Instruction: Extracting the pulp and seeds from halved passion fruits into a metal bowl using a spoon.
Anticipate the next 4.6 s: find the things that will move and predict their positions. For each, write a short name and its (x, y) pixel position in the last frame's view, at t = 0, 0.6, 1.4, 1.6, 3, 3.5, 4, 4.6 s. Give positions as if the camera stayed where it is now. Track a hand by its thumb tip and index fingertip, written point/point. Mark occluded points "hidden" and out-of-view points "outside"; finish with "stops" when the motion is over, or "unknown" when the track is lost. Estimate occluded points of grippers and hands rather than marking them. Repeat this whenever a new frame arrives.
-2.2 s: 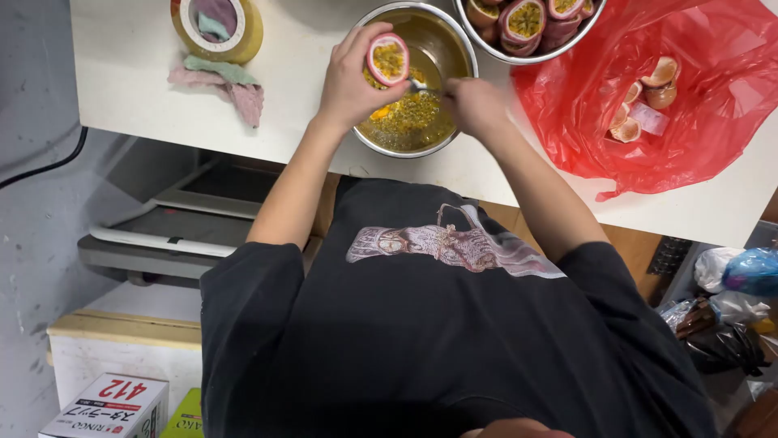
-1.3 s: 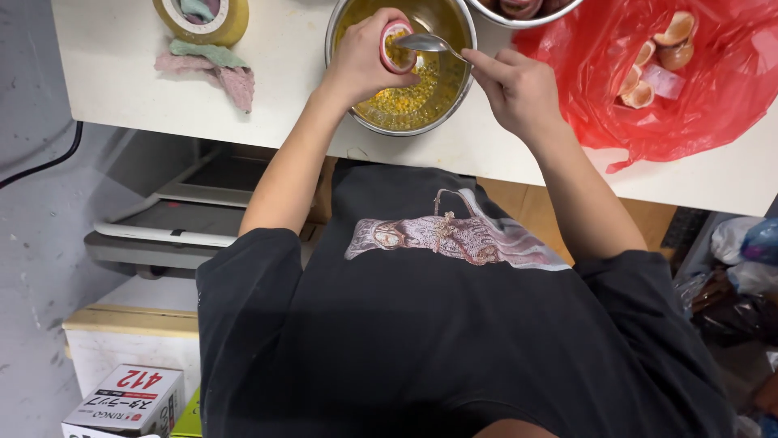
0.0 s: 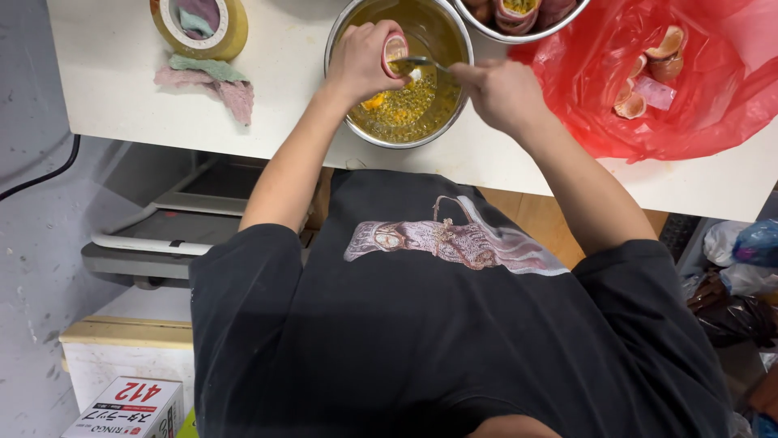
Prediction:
metal spoon: (430, 63) (433, 71) (425, 92) (429, 90) (447, 85) (458, 77) (449, 73) (447, 80)
passion fruit half: (394, 55) (400, 62) (400, 72) (399, 70) (389, 49) (388, 46) (395, 47) (393, 53)
left hand: (407, 85)/(400, 41) (410, 81)/(404, 43) (409, 109)/(407, 53) (408, 110)/(403, 57) (411, 93)/(396, 28) (411, 92)/(394, 21) (416, 97)/(402, 22) (409, 96)/(400, 27)
right hand: (463, 80)/(455, 69) (457, 80)/(467, 90) (446, 108)/(449, 110) (449, 107)/(455, 111) (467, 97)/(459, 114) (475, 93)/(465, 108) (462, 92)/(453, 105) (462, 96)/(463, 97)

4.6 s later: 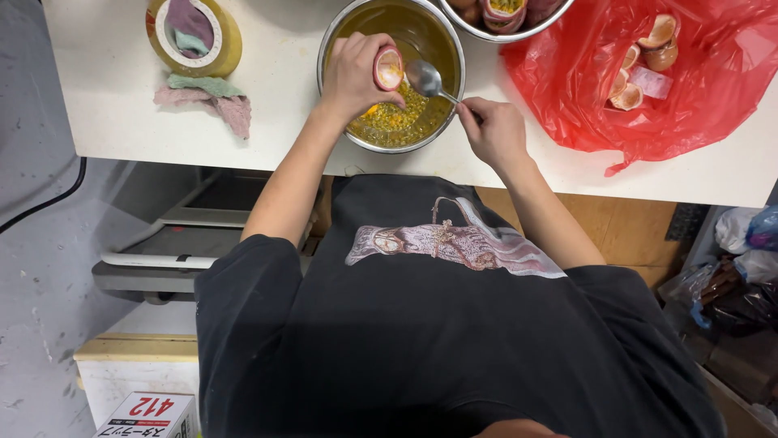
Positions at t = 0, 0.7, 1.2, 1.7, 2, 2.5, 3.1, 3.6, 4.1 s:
metal spoon: (441, 92) (424, 105) (432, 100) (422, 91) (425, 86) (424, 104) (420, 102) (413, 102) (421, 103)
passion fruit half: (387, 69) (392, 83) (392, 87) (393, 87) (389, 85) stops
left hand: (405, 109)/(393, 45) (400, 118)/(395, 59) (402, 127)/(392, 70) (403, 128)/(395, 70) (399, 121)/(390, 65) (393, 114)/(384, 57) (390, 127)/(387, 70) (393, 125)/(387, 70) (389, 121)/(383, 65)
right hand: (457, 108)/(458, 107) (443, 115)/(442, 124) (451, 108)/(455, 109) (443, 101)/(442, 113) (444, 100)/(441, 114) (443, 114)/(442, 120) (440, 110)/(443, 110) (435, 112)/(438, 112) (439, 112)/(443, 118)

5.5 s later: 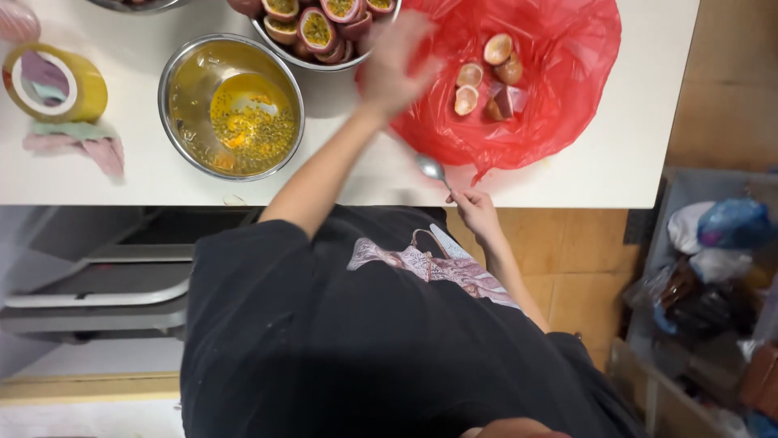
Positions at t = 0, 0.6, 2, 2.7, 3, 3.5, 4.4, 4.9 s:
metal spoon: (442, 179) (425, 169) (326, 149) (317, 151) (326, 158) (327, 147) (334, 151) (324, 167)
left hand: (438, 65)/(431, 28) (340, 11)/(325, 1) (314, 161)/(295, 126) (309, 164)/(292, 131) (305, 159)/(292, 130) (316, 158)/(299, 131) (309, 164)/(299, 134) (312, 175)/(301, 140)
right hand: (454, 192)/(449, 203) (436, 179)/(433, 190) (344, 160)/(348, 159) (334, 162)/(339, 159) (341, 166)/(345, 169) (341, 160)/(349, 160) (348, 163)/(358, 167) (337, 179)/(350, 184)

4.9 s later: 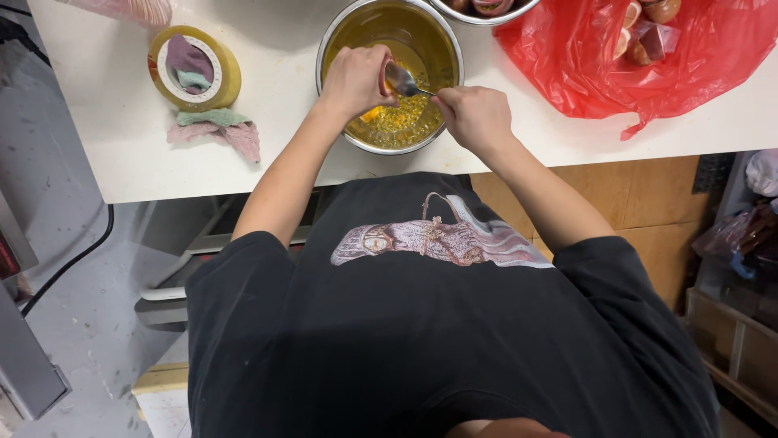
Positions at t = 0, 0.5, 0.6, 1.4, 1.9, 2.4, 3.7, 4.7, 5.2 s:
metal spoon: (418, 90) (419, 93) (419, 94) (427, 86) (426, 84) (427, 85) (434, 88) (442, 103) (393, 103)
passion fruit half: (385, 78) (387, 73) (390, 76) (392, 68) (395, 71) (392, 74) (385, 69) (381, 71) (355, 76)
left hand: (397, 105)/(387, 64) (399, 108)/(386, 65) (400, 112)/(388, 69) (405, 105)/(390, 55) (400, 103)/(395, 56) (405, 111)/(389, 64) (393, 104)/(386, 63) (390, 110)/(382, 54) (354, 106)/(349, 65)
right hand: (434, 102)/(446, 109) (437, 101)/(448, 106) (436, 103)/(445, 107) (445, 96)/(447, 96) (447, 92)/(448, 92) (444, 94)/(447, 99) (446, 99)/(450, 106) (456, 108)/(461, 109) (410, 110)/(410, 106)

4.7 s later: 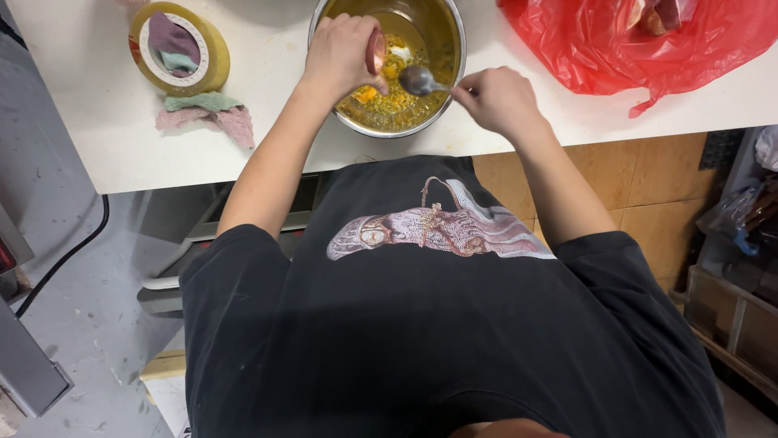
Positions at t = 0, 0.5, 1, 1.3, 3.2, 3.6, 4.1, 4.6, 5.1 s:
metal spoon: (439, 86) (387, 87) (389, 87) (386, 86) (463, 62) (553, 26) (504, 6) (489, 2) hidden
passion fruit half: (374, 52) (347, 58) (334, 57) (338, 48) (639, 41) stops
left hand: (385, 95)/(374, 34) (347, 91)/(340, 47) (347, 96)/(333, 43) (364, 88)/(341, 29) outside outside outside outside outside
right hand: (453, 92)/(459, 92) (405, 94)/(405, 90) (403, 91)/(404, 90) (403, 89)/(404, 88) (481, 81)/(482, 70) (559, 53)/(560, 43) (519, 15)/(517, 8) (391, 31)/(381, 21) outside

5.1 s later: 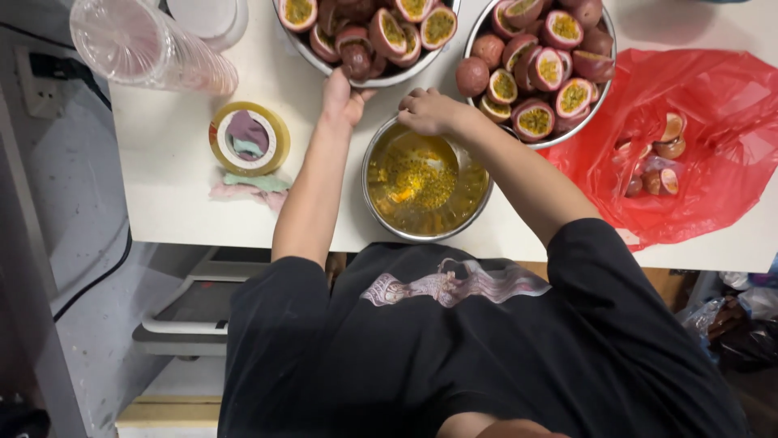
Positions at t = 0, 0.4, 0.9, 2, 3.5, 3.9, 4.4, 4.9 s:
metal spoon: hidden hidden hidden (554, 135) (646, 219) (565, 214) (526, 236) (520, 239)
passion fruit half: (472, 77) (472, 77) (472, 77) (472, 77) hidden (452, 184) (456, 193) (452, 186)
large metal bowl of passion fruit halves: (366, 22) outside outside (344, 36) (395, 121) hidden hidden hidden
left hand: (354, 60)/(362, 53) (337, 39)/(344, 29) (316, 42)/(324, 32) (350, 88)/(353, 79) (490, 102)/(467, 103) (471, 200)/(493, 195) (468, 202)/(490, 207) (466, 191)/(472, 203)
right hand: (401, 114)/(399, 106) (355, 70)/(346, 61) (362, 76)/(353, 64) (601, 167)/(597, 163) (650, 240)/(632, 238) (592, 225)/(577, 217) (542, 244)/(541, 240) (535, 247)/(530, 246)

